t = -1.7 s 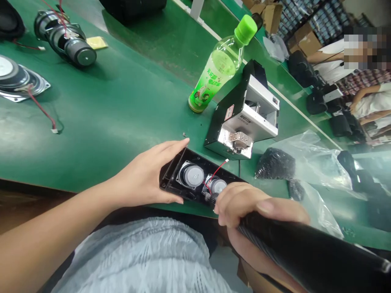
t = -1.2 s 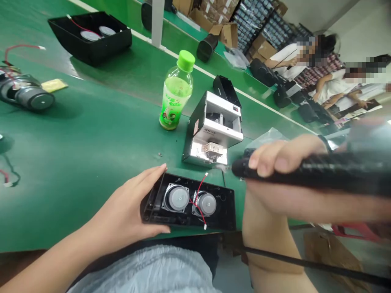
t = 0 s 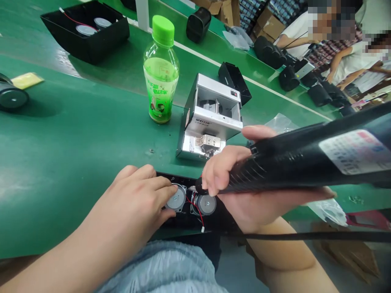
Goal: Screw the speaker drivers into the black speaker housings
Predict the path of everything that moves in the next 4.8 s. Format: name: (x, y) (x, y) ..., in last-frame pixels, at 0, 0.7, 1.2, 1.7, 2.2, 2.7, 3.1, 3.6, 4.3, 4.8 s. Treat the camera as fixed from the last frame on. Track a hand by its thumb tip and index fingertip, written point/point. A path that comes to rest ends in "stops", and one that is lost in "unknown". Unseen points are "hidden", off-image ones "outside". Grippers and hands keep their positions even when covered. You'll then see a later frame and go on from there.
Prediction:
black electric screwdriver: (299, 159) (278, 147) (277, 142) (286, 160) (259, 163) hidden (363, 67) hidden (270, 241) (256, 249)
left hand: (172, 207)/(175, 196) (171, 209)/(173, 197) (171, 208)/(173, 198) (172, 207)/(172, 197) (171, 207)/(174, 196) (169, 209)/(173, 197) (170, 208)/(175, 195) (169, 209)/(176, 197) (170, 211)/(172, 205) (171, 212)/(171, 208)

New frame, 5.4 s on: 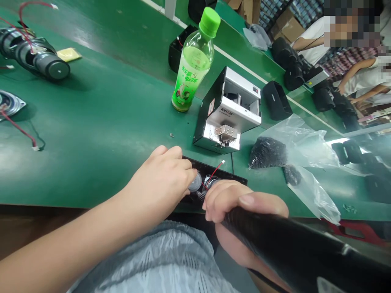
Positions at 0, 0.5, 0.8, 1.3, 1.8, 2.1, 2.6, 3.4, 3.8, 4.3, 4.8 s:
black electric screwdriver: (299, 248) outside (373, 67) (339, 131) (268, 126) (259, 127) (284, 140) outside (344, 71) (296, 172) (252, 169)
black speaker housing with two drivers: (203, 184) (204, 183) (211, 186) (210, 185) (207, 183) (207, 184) (206, 181) (210, 185) (211, 185) (203, 184) (201, 184)
left hand: (185, 187)/(188, 183) (185, 198)/(176, 145) (190, 201)/(183, 148) (195, 205)/(185, 149) (199, 210)/(189, 147) (201, 211)/(190, 147) (200, 210)/(189, 148) (189, 200)/(182, 148) (191, 203)/(183, 148) (193, 205)/(190, 146) (195, 208)/(190, 147)

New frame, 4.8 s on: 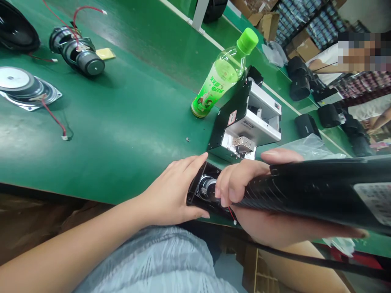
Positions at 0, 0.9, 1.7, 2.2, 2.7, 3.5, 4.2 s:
black electric screwdriver: (309, 191) (300, 203) (291, 203) (289, 203) (289, 218) outside outside
black speaker housing with two drivers: (215, 192) (215, 193) (214, 193) (214, 193) (214, 193) (228, 198) (223, 197)
left hand: (206, 216)/(209, 153) (207, 219)/(209, 154) (208, 219)/(210, 155) (208, 220)/(210, 155) (208, 217)/(210, 155) (199, 191)/(202, 204) (195, 182)/(194, 191)
right hand: (377, 225)/(274, 156) (365, 229)/(274, 162) unknown

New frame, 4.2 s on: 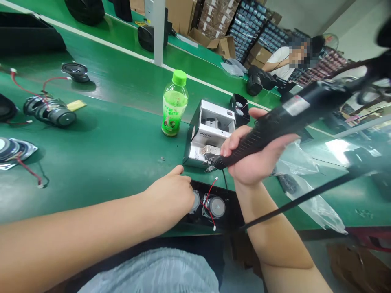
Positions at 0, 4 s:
black electric screwdriver: (278, 122) (197, 208)
black speaker housing with two drivers: (205, 207) (189, 207)
left hand: (177, 198)/(174, 208) (179, 224)/(181, 173)

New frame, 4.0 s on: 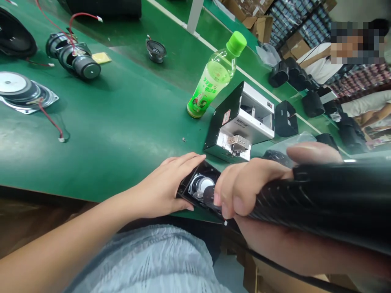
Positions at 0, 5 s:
left hand: (193, 206)/(206, 157) (72, 44)/(86, 16)

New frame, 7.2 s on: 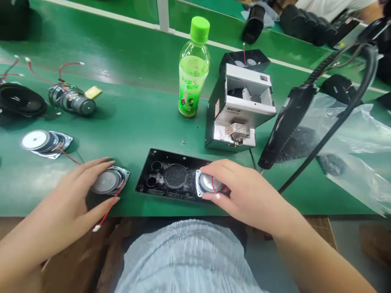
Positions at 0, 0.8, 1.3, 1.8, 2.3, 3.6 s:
black speaker housing: (180, 177) (180, 177) (184, 181) (188, 179) (200, 176) (202, 176)
speaker driver with red wire: (210, 183) (203, 181) (203, 181) (205, 178) (218, 175) (221, 173)
speaker driver with red wire: (109, 181) (174, 175) (173, 175) (176, 174) (189, 174) (192, 173)
left hand: (117, 190)/(115, 167) (169, 176)/(176, 169) (163, 177)/(166, 173) (164, 177)/(168, 174) (179, 180)/(177, 176) (180, 178)/(183, 176)
right hand: (210, 192)/(202, 175) (216, 190)/(203, 174) (210, 205)/(204, 198) (213, 199)/(207, 194) (229, 195)/(223, 189) (230, 196)/(229, 185)

